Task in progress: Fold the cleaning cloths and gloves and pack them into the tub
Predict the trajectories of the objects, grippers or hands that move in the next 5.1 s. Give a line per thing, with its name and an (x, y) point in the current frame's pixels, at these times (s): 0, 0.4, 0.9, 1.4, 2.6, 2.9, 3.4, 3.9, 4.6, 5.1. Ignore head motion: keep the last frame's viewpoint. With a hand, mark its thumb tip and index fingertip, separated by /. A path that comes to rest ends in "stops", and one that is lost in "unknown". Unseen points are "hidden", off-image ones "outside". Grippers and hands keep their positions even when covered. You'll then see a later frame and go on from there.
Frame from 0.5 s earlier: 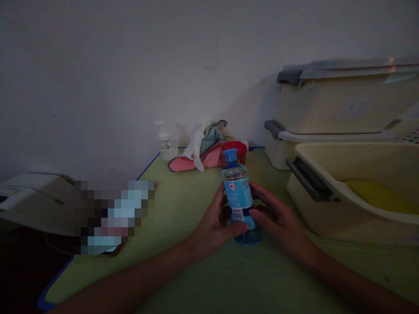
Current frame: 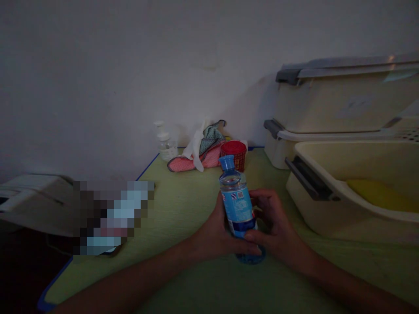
blue-labelled detergent bottle: (240, 211) (240, 201) (245, 207) (240, 202) stops
left hand: (263, 252)/(244, 197) (252, 223)/(241, 188) (265, 252)/(249, 192) (255, 237)/(243, 191) (262, 241)/(249, 196) stops
right hand: (242, 229)/(250, 198) (246, 211)/(249, 191) (249, 221)/(250, 193) (249, 216)/(246, 190) (246, 216)/(247, 179) stops

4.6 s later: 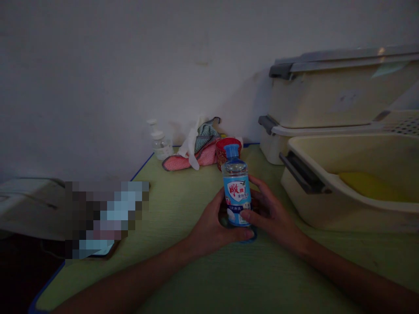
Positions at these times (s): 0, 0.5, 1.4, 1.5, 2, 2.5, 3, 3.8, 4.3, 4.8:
blue-labelled detergent bottle: (237, 195) (237, 196) (237, 196) (237, 195) (236, 194) (240, 188) (362, 97) (410, 145) (362, 187) (354, 192)
left hand: (256, 234)/(244, 192) (256, 233)/(244, 192) (255, 233)/(244, 192) (255, 232)/(244, 192) (254, 229)/(243, 191) (256, 228)/(233, 169) (314, 144)/(305, 103) (400, 172)/(394, 144) (342, 200)/(340, 186) (325, 200)/(328, 186)
right hand: (240, 210)/(242, 176) (240, 211)/(242, 176) (242, 209)/(248, 180) (242, 209)/(248, 182) (243, 207)/(241, 178) (241, 201)/(248, 177) (370, 91)/(368, 58) outside (404, 187)/(377, 178) (405, 190)/(376, 188)

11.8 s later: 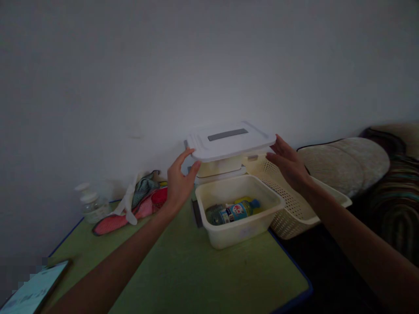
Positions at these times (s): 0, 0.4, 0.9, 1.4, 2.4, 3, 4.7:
white lid with grey handle: (229, 139) (236, 164) (239, 187) (238, 196) stops
left hand: (199, 160)/(195, 149) (201, 199)/(196, 183) (209, 225)/(203, 206) (209, 232)/(204, 212) (230, 201)/(222, 185) (212, 194)/(215, 184) (206, 198)/(189, 173)

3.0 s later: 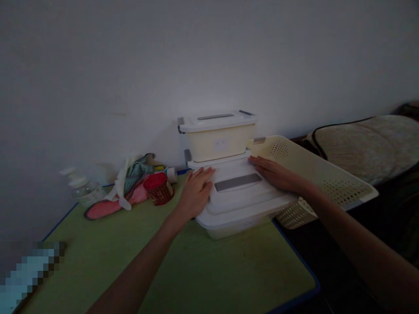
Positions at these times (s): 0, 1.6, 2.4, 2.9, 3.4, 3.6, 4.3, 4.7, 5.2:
left hand: (209, 181)/(213, 169) (202, 185)/(184, 157) (201, 185)/(199, 161) (222, 187)/(220, 173) (217, 184)/(215, 169) (205, 176)/(202, 161) (199, 167)/(183, 161) (199, 166)/(188, 154) (196, 160)/(190, 148)
right hand: (257, 167)/(249, 159) (263, 165)/(268, 169) (265, 164)/(266, 165) (252, 171)/(246, 161) (252, 171)/(246, 161) (254, 169)/(246, 161) (247, 161)/(245, 148) (248, 159)/(243, 148) (249, 155)/(244, 142)

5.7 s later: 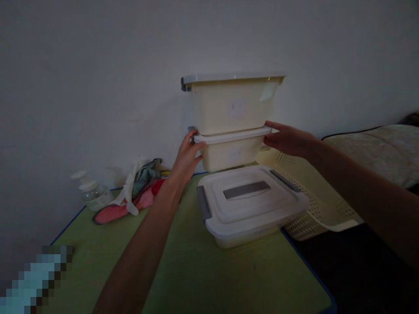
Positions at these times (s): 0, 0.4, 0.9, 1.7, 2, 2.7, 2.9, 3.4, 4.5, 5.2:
shallow cream tub with grey latches: (252, 233) (252, 233) (252, 233) (252, 233) (252, 233) (250, 228) (246, 221) (234, 199) (224, 179) (223, 180)
white lid with grey handle: (248, 193) (248, 193) (248, 193) (248, 193) (248, 193) (249, 208) (245, 201) (235, 183) (224, 167) (224, 168)
shallow cream lidded box: (232, 149) (252, 155) (280, 198) (276, 199) (270, 192) (261, 187) (253, 180) (237, 161) (225, 148) (225, 148)
deep cream lidded box: (234, 104) (265, 64) hidden (308, 103) (295, 103) (282, 104) (269, 105) (242, 104) (225, 102) (226, 106)
left hand: (206, 143)/(200, 129) (206, 144)/(202, 121) (219, 185)/(211, 149) (224, 201)/(214, 159) (236, 207)/(207, 154) (238, 207)/(201, 154) (232, 196)/(198, 150) (220, 176)/(193, 139) (212, 159)/(190, 127) (211, 158)/(190, 128)
right hand: (267, 136)/(258, 122) (309, 134)/(287, 117) unknown

